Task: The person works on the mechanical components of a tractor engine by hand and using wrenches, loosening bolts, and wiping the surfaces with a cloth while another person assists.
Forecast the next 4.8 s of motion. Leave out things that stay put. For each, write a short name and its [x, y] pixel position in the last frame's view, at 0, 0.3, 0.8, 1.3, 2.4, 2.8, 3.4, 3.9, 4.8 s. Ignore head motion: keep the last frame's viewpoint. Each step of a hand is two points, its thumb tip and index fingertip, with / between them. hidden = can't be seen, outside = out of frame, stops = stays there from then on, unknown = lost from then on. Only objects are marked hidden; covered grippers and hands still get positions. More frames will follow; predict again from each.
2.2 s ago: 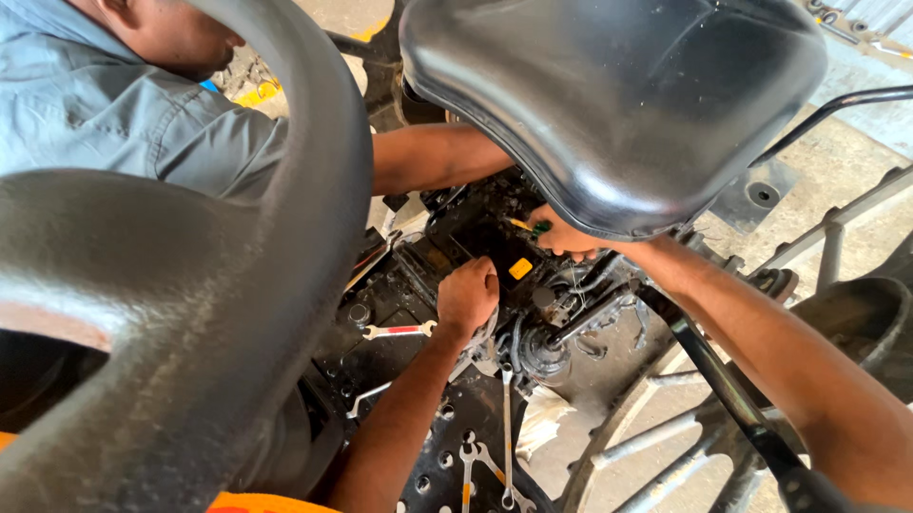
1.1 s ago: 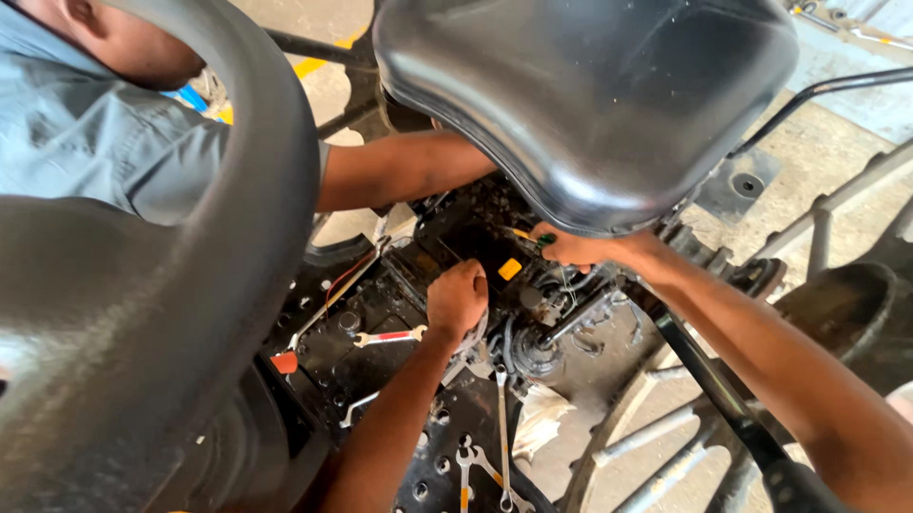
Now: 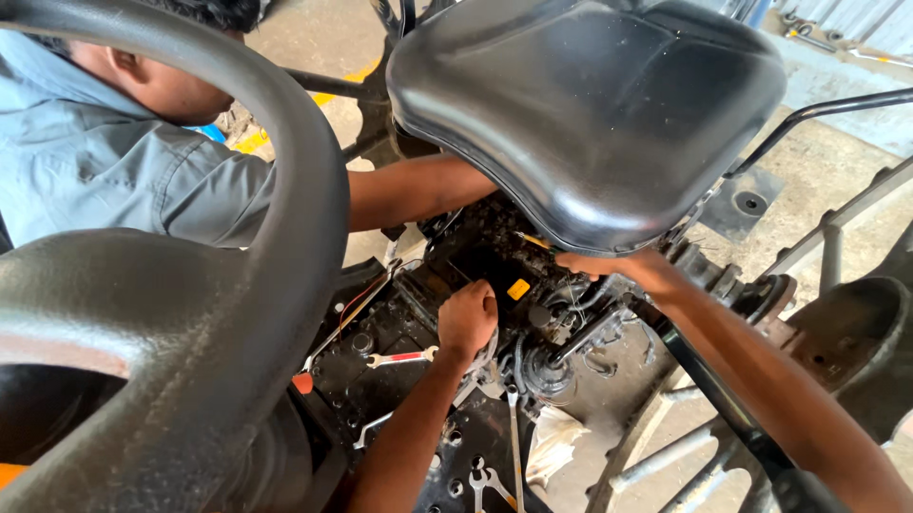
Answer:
screwdriver with yellow shaft and green handle: [544, 245] [552, 253] [603, 272] [620, 309] outside outside outside hidden hidden
grey cloth rag: [485, 356] [482, 367] [484, 363] [485, 370] [537, 425] outside outside outside outside
left hand: [486, 296]/[488, 300] [485, 298]/[486, 303] [486, 296]/[487, 301] [486, 299]/[488, 304] [562, 372]/[560, 345] [565, 455]/[592, 441] outside outside/[579, 495] outside/[536, 477]
right hand: [578, 238]/[555, 247] [569, 269]/[567, 257] [617, 278]/[608, 273] [658, 313]/[644, 301] [616, 486]/[623, 465] outside outside outside outside

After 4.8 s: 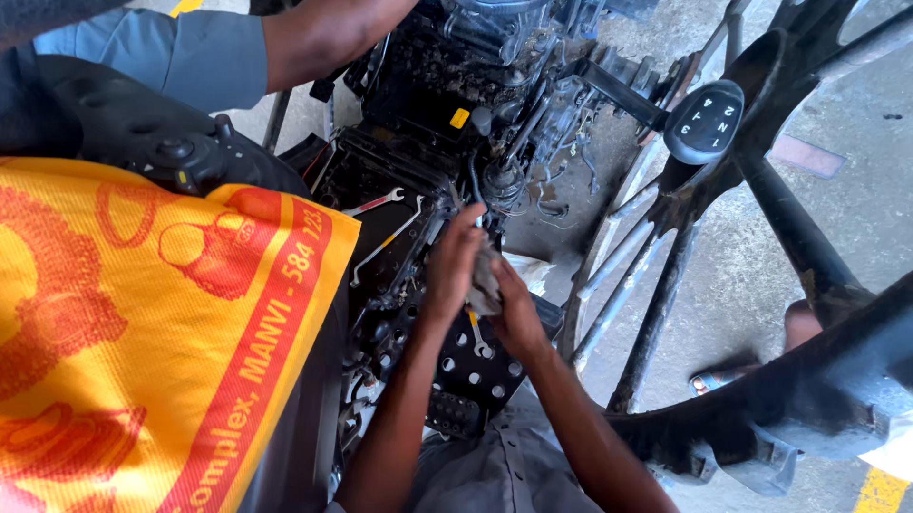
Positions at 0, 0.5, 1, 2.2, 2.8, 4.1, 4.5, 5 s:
grey cloth rag: [484, 276] [476, 245] [534, 181] [438, 200] [484, 199] [430, 66] [413, 62] [425, 43]
left hand: [472, 228]/[475, 204] [450, 207]/[456, 188] [464, 211]/[479, 207] [411, 189]/[423, 170] [481, 189]/[477, 175] [452, 71]/[444, 63] [409, 36]/[411, 33] [430, 52]/[435, 34]
right hand: [498, 269]/[488, 258] [478, 261]/[476, 251] [551, 179]/[565, 156] [558, 190]/[496, 177] [577, 151]/[573, 147] [522, 77]/[532, 67] stops

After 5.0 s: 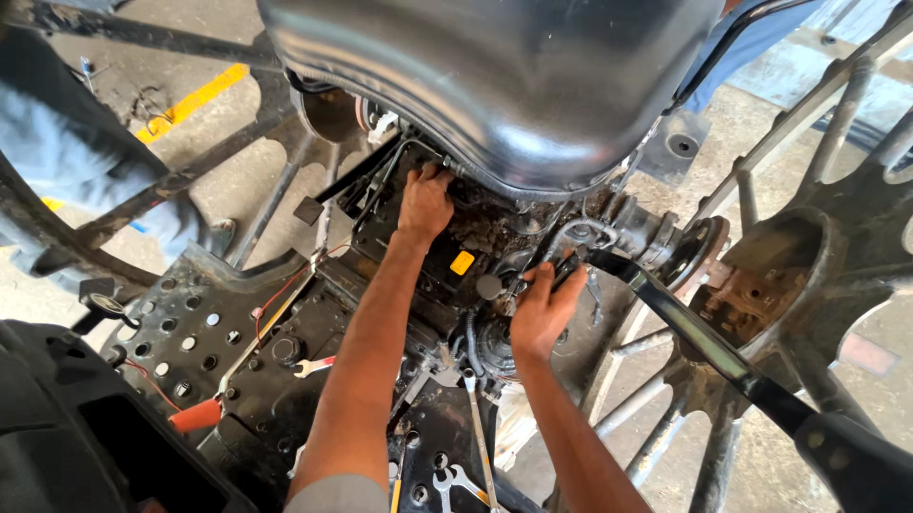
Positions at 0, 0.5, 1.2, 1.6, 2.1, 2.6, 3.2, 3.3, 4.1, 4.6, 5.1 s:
grey cloth rag: [435, 178] [444, 183] [432, 200] [428, 177] [432, 185] [409, 175] [416, 182] [414, 182] [397, 204] [427, 215] [377, 207]
left hand: [439, 189]/[448, 170] [449, 193]/[446, 164] [453, 206]/[472, 180] [422, 176]/[424, 166] [441, 191]/[452, 177] [441, 172]/[437, 176] [445, 200]/[452, 179] [448, 202]/[451, 178] [438, 205]/[452, 186] [455, 215]/[470, 210] [424, 189]/[413, 186]

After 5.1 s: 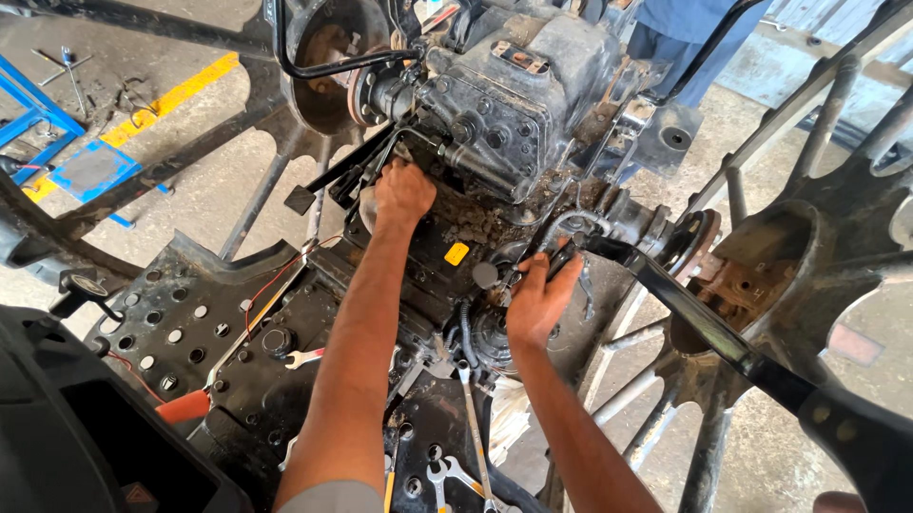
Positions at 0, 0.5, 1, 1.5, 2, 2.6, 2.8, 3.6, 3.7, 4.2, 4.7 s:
grey cloth rag: [377, 200] [413, 211] [424, 231] [426, 237] [442, 262] [452, 232] [461, 214] [459, 197] [441, 196] [427, 186] [464, 211]
left hand: [423, 181]/[412, 178] [466, 212]/[456, 204] [485, 216]/[481, 207] [485, 247]/[500, 217] [510, 265]/[492, 234] [476, 190]/[452, 162] [484, 234]/[477, 198] [465, 222]/[472, 208] [455, 216]/[451, 197] [445, 200]/[440, 195] [489, 234]/[501, 229]

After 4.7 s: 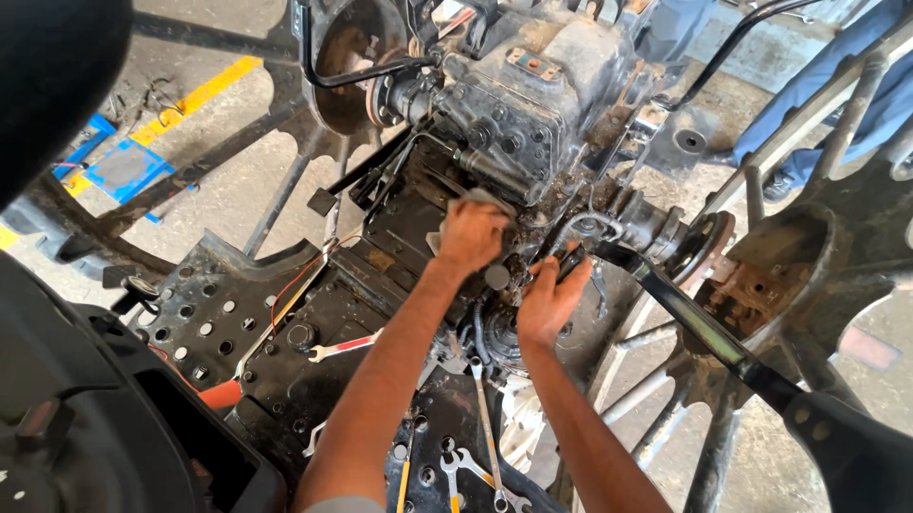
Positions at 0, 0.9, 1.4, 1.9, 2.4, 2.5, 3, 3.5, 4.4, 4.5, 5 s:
grey cloth rag: [474, 211] [510, 226] [508, 208] [499, 218] [516, 244] [519, 245] [528, 244] [555, 220] [560, 302] [536, 274] [534, 259]
left hand: [498, 234]/[509, 228] [514, 220]/[520, 213] [491, 216]/[485, 207] [493, 231]/[483, 224] [511, 230]/[510, 221] [515, 241]/[513, 232] [525, 236]/[523, 225] [571, 211]/[562, 204] [474, 289]/[471, 289] [480, 295]/[475, 292] [489, 306]/[474, 292]
right hand: [551, 260]/[567, 242] [548, 260]/[562, 243] [548, 259]/[563, 243] [547, 261]/[563, 245] [548, 261]/[565, 245] [548, 262]/[563, 245] [548, 264]/[563, 249] [556, 261]/[575, 254] [583, 262]/[572, 253] [549, 263]/[541, 252] [511, 295]/[506, 270]

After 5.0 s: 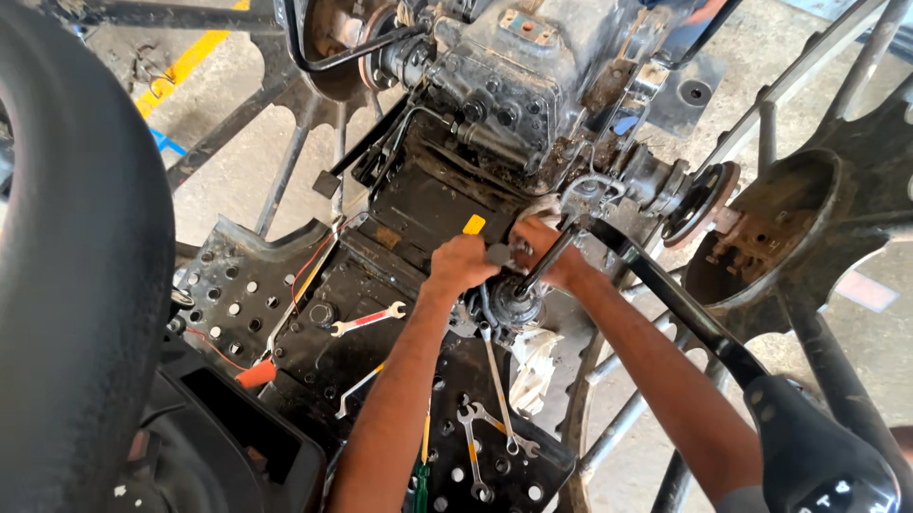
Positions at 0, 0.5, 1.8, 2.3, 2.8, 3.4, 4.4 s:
grey cloth rag: [538, 221] [595, 270] [550, 242] [547, 207] [558, 216] [526, 222] [470, 186]
left hand: [495, 271]/[479, 257] [494, 256]/[483, 256] [494, 267]/[494, 241] [478, 239]/[481, 229] [476, 234]/[476, 226] [474, 233]/[477, 227] [483, 234]/[487, 229]
right hand: [517, 259]/[510, 234] [601, 245]/[604, 227] [547, 248]/[539, 230] [556, 201]/[553, 193] [570, 181]/[565, 181] [476, 200]/[477, 169] [405, 158]/[413, 128]

